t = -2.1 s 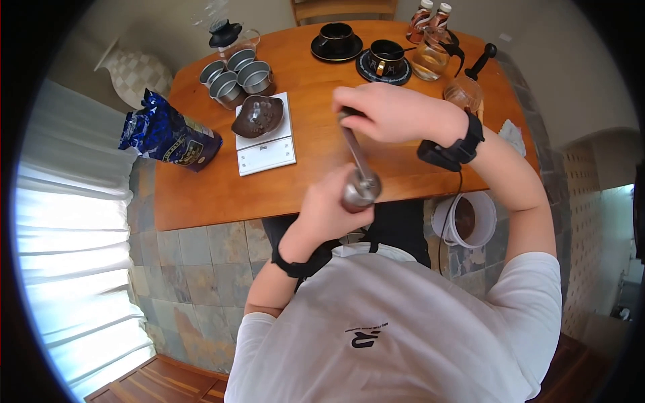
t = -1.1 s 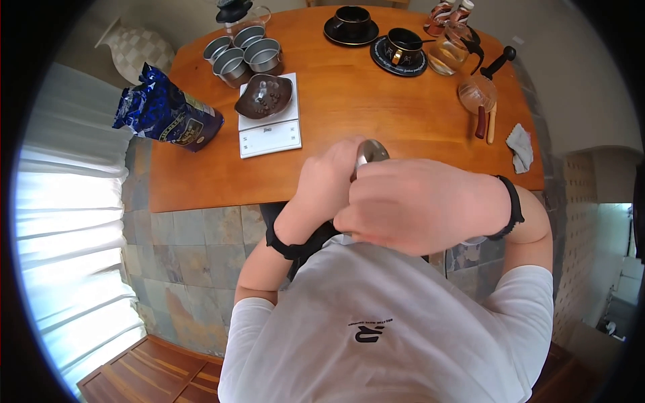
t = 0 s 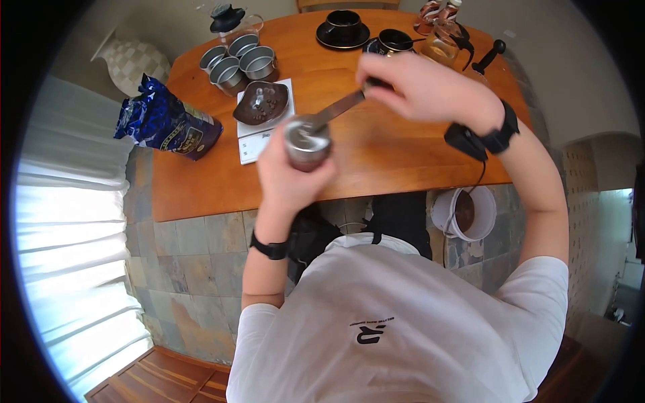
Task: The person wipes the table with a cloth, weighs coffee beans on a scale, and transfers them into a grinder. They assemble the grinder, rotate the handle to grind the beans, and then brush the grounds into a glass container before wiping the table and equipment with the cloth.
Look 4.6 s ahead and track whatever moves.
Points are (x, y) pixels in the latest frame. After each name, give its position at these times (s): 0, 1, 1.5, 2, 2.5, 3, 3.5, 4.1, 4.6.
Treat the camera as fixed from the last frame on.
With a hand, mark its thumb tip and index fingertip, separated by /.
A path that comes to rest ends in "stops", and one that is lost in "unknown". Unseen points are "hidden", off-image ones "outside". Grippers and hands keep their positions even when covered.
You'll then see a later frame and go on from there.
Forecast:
steel manual coffee grinder: (307, 144) (349, 161) (371, 170) (328, 160) (305, 139) (351, 158) (392, 178) (311, 156) (303, 150)
left hand: (334, 157)/(315, 123) (369, 164)/(357, 131) (367, 177)/(351, 139) (352, 172)/(338, 139) (342, 157)/(321, 121) (371, 163)/(357, 133) (385, 187)/(377, 150) (331, 167)/(316, 136) (325, 157)/(306, 129)
right hand: (368, 103)/(362, 92) (339, 167)/(335, 154) (347, 104)/(341, 93) (384, 116)/(377, 106) (378, 201)/(365, 189) (344, 184)/(335, 174) (344, 134)/(335, 123) (401, 139)/(395, 126) (387, 206)/(380, 197)

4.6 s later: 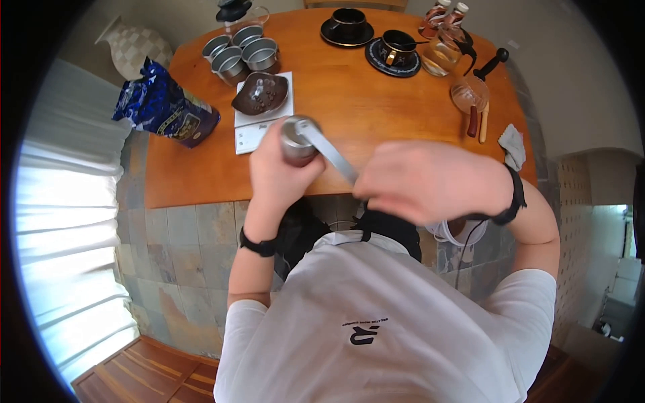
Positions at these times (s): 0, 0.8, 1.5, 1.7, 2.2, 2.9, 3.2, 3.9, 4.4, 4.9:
steel manual coffee grinder: (299, 141) (298, 137) (388, 180) (284, 135) (327, 192) (363, 133) (294, 159) (390, 198) (351, 227) (316, 149)
left hand: (321, 150)/(303, 120) (328, 150)/(310, 119) (380, 191)/(375, 155) (318, 146)/(301, 118) (348, 190)/(328, 148) (367, 171)/(356, 134) (326, 171)/(308, 135) (378, 210)/(381, 173) (359, 229)/(357, 187) (348, 173)/(334, 135)
right hand: (380, 201)/(373, 191) (391, 150)/(383, 138) (332, 137)/(323, 125) (374, 145)/(365, 135) (380, 102)/(373, 87) (359, 197)/(343, 184) (381, 123)/(371, 110) (355, 151)/(349, 138) (393, 115)/(385, 100) (418, 186)/(409, 173)

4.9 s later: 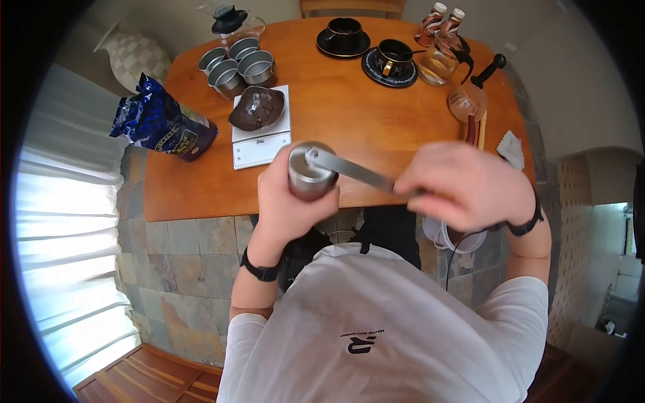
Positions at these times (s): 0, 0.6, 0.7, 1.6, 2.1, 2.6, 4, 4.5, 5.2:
steel manual coffee grinder: (311, 170) (317, 169) (373, 208) (319, 193) (279, 171) (289, 170) hidden (377, 210) (299, 171)
left hand: (344, 192)/(330, 154) (333, 190)/(315, 157) (362, 214)/(357, 178) (335, 204)/(321, 170) (309, 183)/(296, 156) (326, 190)/(308, 154) (370, 208)/(366, 175) (372, 227)/(376, 190) (332, 195)/(318, 159)
right hand: (414, 207)/(404, 195) (356, 246)/(345, 238) (338, 152)/(329, 139) (352, 140)/(346, 129) (370, 183)/(359, 171) (375, 226)/(364, 215) (342, 188)/(331, 176) (352, 152)/(340, 141) (358, 237)/(344, 228)

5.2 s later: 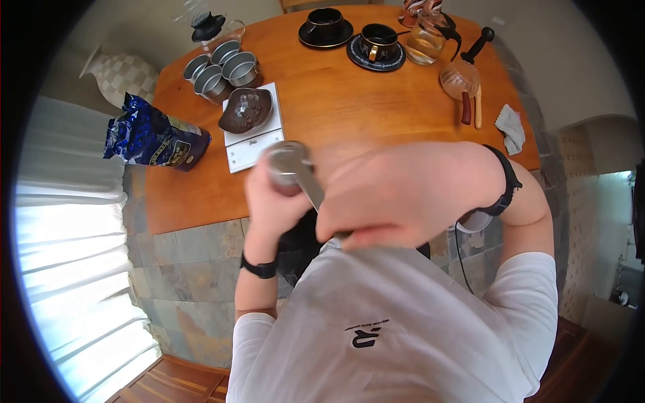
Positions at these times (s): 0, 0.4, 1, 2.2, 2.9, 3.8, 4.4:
steel manual coffee grinder: (288, 168) (266, 169) (309, 179) (366, 192) hidden (327, 179) (330, 240)
left hand: (327, 188)/(309, 153) (303, 178)/(289, 150) (338, 191)/(313, 155) (362, 196)/(348, 153) (343, 176)/(324, 146) (346, 197)/(327, 150) (336, 241)/(330, 194)
right hand: (352, 230)/(336, 222) (351, 199)/(336, 190) (355, 268)/(329, 270) (309, 147)/(296, 134) (317, 207)/(299, 197) (357, 101)/(347, 93) (378, 135)/(367, 120)

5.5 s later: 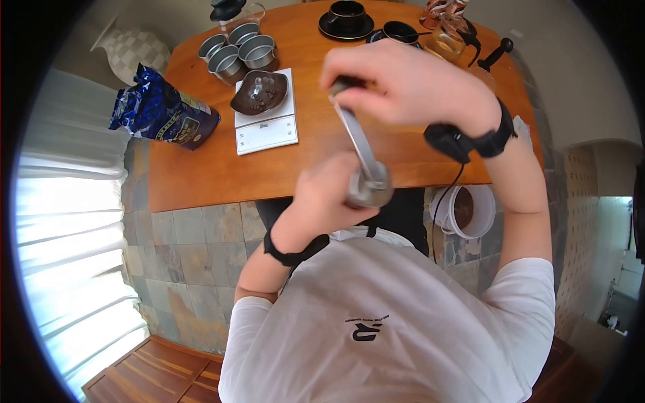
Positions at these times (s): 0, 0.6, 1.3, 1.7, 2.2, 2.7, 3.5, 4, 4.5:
steel manual coffee grinder: (369, 186) (285, 143) (346, 144) (303, 142) (343, 138) (382, 190) (382, 192) (325, 161) (288, 150)
left hand: (359, 184)/(351, 145) (318, 162)/(297, 124) (361, 186)/(352, 150) (333, 155)/(312, 125) (358, 158)/(338, 123) (370, 188)/(362, 151) (381, 198)/(374, 160) (341, 170)/(322, 137) (324, 158)/(302, 127)
right hand: (355, 117)/(345, 107) (383, 183)/(371, 172) (359, 218)/(344, 209) (363, 211)/(351, 202) (358, 204)/(346, 195) (342, 142)/(332, 132) (329, 150)/(318, 142) (364, 120)/(355, 109) (369, 175)/(361, 166)

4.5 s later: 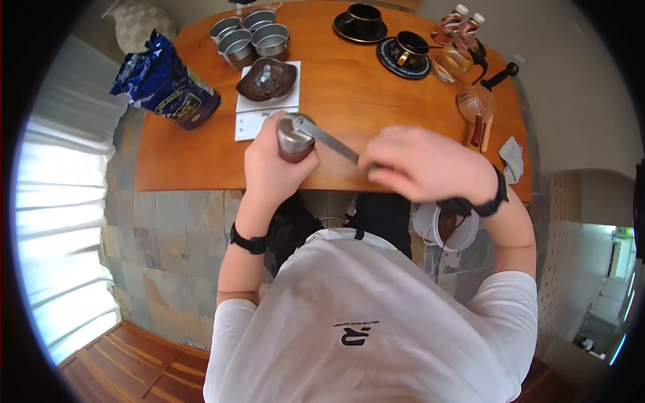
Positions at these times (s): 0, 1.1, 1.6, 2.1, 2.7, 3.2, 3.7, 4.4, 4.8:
steel manual coffee grinder: (295, 138) (295, 131) (286, 129) (369, 209) (343, 124) (384, 171) (286, 122) (336, 170) (283, 138)
left hand: (328, 153)/(311, 119) (325, 140)/(300, 104) (319, 148)/(298, 113) (361, 219)/(376, 186) (353, 162)/(343, 129) (370, 180)/(369, 141) (325, 141)/(306, 105) (348, 185)/(340, 141) (307, 151)/(286, 113)
right hand: (375, 172)/(369, 163) (393, 143)/(386, 132) (368, 195)/(357, 185) (360, 193)/(350, 180) (350, 171)/(342, 160) (360, 105)/(353, 92) (380, 130)/(372, 122) (384, 115)/(377, 105) (392, 154)/(381, 141)

